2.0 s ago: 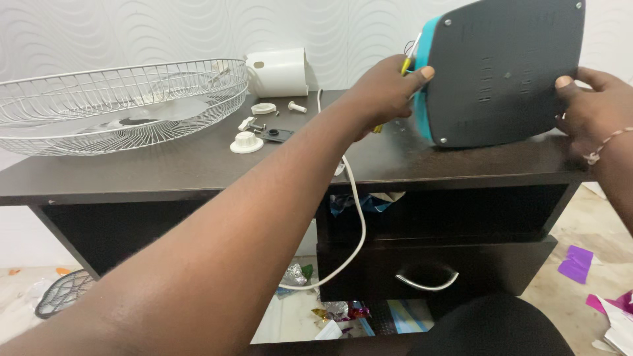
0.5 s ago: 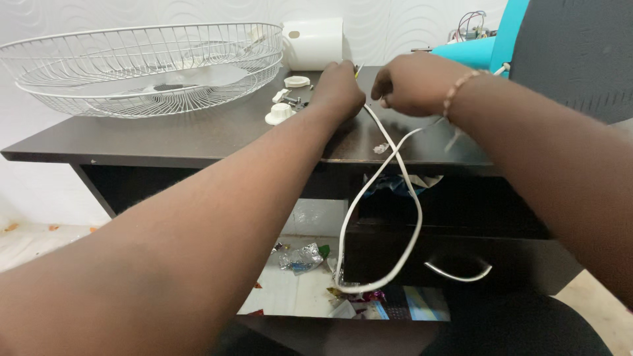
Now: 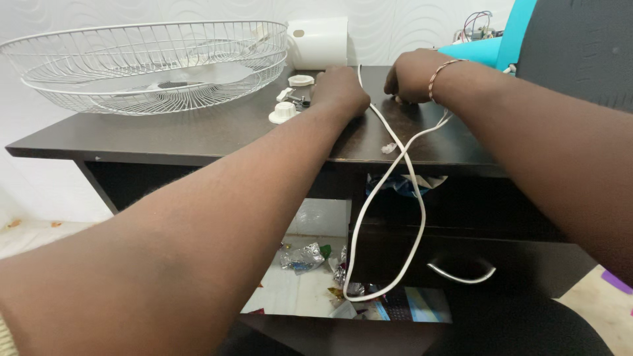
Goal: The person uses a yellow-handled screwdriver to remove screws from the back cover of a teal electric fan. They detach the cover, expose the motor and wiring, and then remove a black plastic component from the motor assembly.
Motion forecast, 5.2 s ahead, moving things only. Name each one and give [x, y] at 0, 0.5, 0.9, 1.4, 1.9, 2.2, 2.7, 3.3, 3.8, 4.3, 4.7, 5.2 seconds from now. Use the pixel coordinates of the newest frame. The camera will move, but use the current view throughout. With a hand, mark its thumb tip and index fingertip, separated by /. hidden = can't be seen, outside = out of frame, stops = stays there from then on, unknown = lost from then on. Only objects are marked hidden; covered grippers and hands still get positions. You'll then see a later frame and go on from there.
teal fan base and neck: [549, 51] [549, 51] [547, 22] [577, 27] [583, 35] [597, 39] [588, 43] [575, 46] [540, 36] [519, 32] stops
grey metal fan motor: [473, 36] [461, 38] [451, 39] [440, 41] [405, 47] [393, 50] [386, 55] [384, 59] [382, 58] [379, 53] [376, 56] [378, 67]
left hand: [358, 96]/[348, 86] [364, 97]/[351, 80] [363, 95]/[353, 79] [363, 95]/[354, 79] [364, 95]/[353, 77] [365, 87]/[349, 62] [362, 81]/[353, 74] [361, 75]/[355, 75] [377, 74]/[369, 69] [395, 84]/[390, 81] [407, 95]/[399, 85] [363, 54]/[358, 56]
right hand: [404, 98]/[388, 91] [411, 79]/[432, 61] [448, 73]/[460, 66] [449, 66]/[444, 49] [442, 84]/[429, 50] [450, 90]/[435, 58] [468, 85]/[449, 52] [477, 83]/[455, 46] [486, 68]/[459, 55] [476, 78]/[461, 49] [406, 56]/[406, 65] [386, 91]/[391, 78]

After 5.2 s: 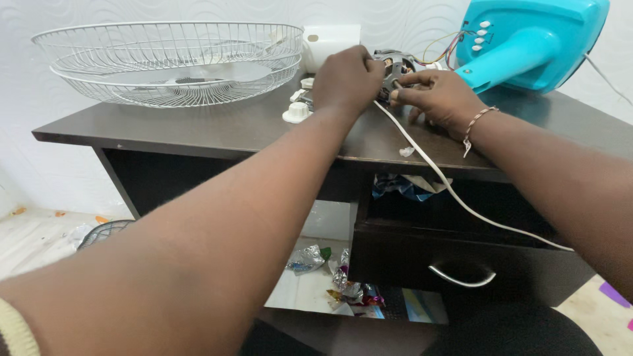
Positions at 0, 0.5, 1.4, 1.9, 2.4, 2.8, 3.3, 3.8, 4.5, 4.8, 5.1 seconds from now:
grey metal fan motor: [393, 73] [399, 79] [418, 87] [429, 98] [447, 104] [454, 100] [446, 103] [445, 103] stops
left hand: [377, 61]/[371, 63] [374, 94]/[362, 85] [385, 85]/[382, 61] [396, 103]/[386, 80] [331, 92]/[329, 84] [316, 106]/[312, 100] [310, 112]/[308, 109] [303, 117]/[295, 107] [423, 128]/[394, 56] [402, 131]/[403, 69] [378, 109]/[384, 73]
right hand: [397, 98]/[402, 85] [417, 82]/[416, 91] [468, 83]/[467, 87] [493, 92]/[487, 105] [517, 103]/[505, 106] [519, 101]/[509, 102] [511, 101]/[498, 102] [510, 101]/[501, 103] [499, 100]/[484, 105] [496, 97]/[482, 106] [513, 72]/[505, 74]

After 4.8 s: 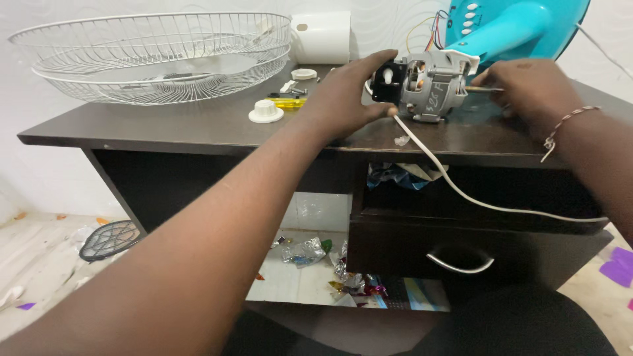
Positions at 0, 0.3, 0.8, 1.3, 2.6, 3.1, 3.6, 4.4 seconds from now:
small black plastic cover plate: hidden hidden hidden hidden [368, 58] [375, 74] [380, 73] [394, 89]
left hand: [394, 114]/[392, 48] [369, 92]/[374, 54] [311, 88]/[302, 72] [317, 94]/[308, 90] [386, 66]/[369, 43] [365, 53]/[358, 71] [363, 59]/[359, 68] [381, 81]/[378, 74]
right hand: [491, 74]/[477, 84] [508, 46]/[500, 49] [536, 27]/[508, 46] [516, 34]/[494, 56] [495, 27]/[479, 51] [478, 37]/[468, 60] [480, 43]/[468, 50] [443, 65]/[441, 56]

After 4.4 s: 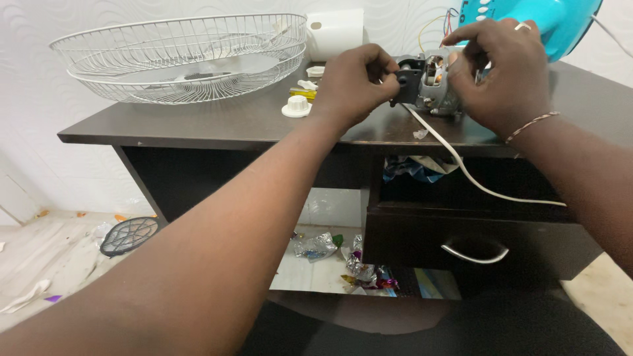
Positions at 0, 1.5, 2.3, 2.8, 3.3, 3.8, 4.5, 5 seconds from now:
small metal screw: hidden hidden hidden hidden hidden [440, 51] [424, 67] [423, 65]
left hand: [394, 78]/[391, 70] [401, 83]/[395, 58] [406, 88]/[396, 65] stops
right hand: [456, 60]/[454, 51] [426, 73]/[435, 53] [455, 3]/[447, 9] [417, 64]/[417, 55] [398, 53]/[403, 39] [446, 54]/[450, 47] [427, 84]/[439, 70] [432, 79]/[442, 73]

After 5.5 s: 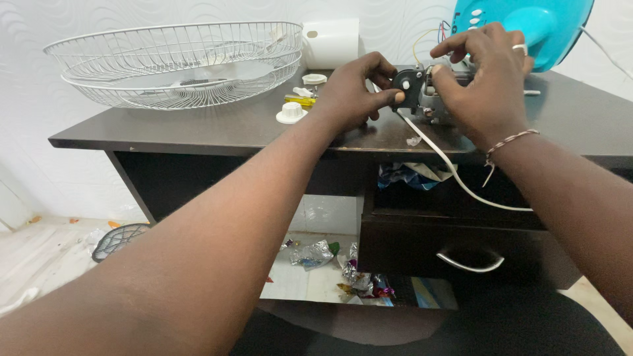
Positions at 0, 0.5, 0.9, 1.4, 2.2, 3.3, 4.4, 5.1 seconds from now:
yellow-handled screwdriver: [305, 100] [305, 100] [305, 100] [303, 102] [326, 68] [440, 91] [413, 102] [417, 101]
left hand: [401, 98]/[391, 75] [398, 97]/[385, 92] [395, 101]/[381, 100] [397, 104]/[382, 89] stops
right hand: [438, 77]/[439, 67] [338, 55]/[339, 50] [309, 90]/[337, 89] [313, 97]/[342, 95] [340, 41]/[347, 14] [397, 132]/[484, 11] [386, 131]/[408, 91] [398, 116]/[406, 90]

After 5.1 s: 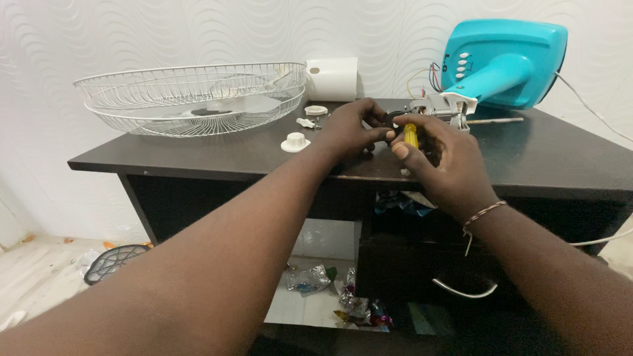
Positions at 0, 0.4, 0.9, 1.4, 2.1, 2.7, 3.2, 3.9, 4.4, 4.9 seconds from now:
yellow-handled screwdriver: [410, 134] [412, 133] [411, 137] [415, 139] [419, 141] [423, 141] [414, 135] [409, 133] [414, 143] [411, 144]
left hand: [390, 135]/[381, 122] [389, 135]/[380, 122] [391, 137]/[382, 124] [391, 136]/[381, 122] [393, 133]/[390, 102] [392, 134]/[395, 103] [390, 135]/[393, 105] [391, 136]/[394, 109] stops
right hand: [394, 147]/[401, 124] [399, 145]/[400, 124] [398, 146]/[400, 123] [410, 145]/[426, 146] [413, 131]/[407, 141] [418, 123]/[412, 133] [423, 133]/[409, 136] [410, 130]/[399, 132] [419, 130]/[411, 134] [403, 123]/[402, 127]

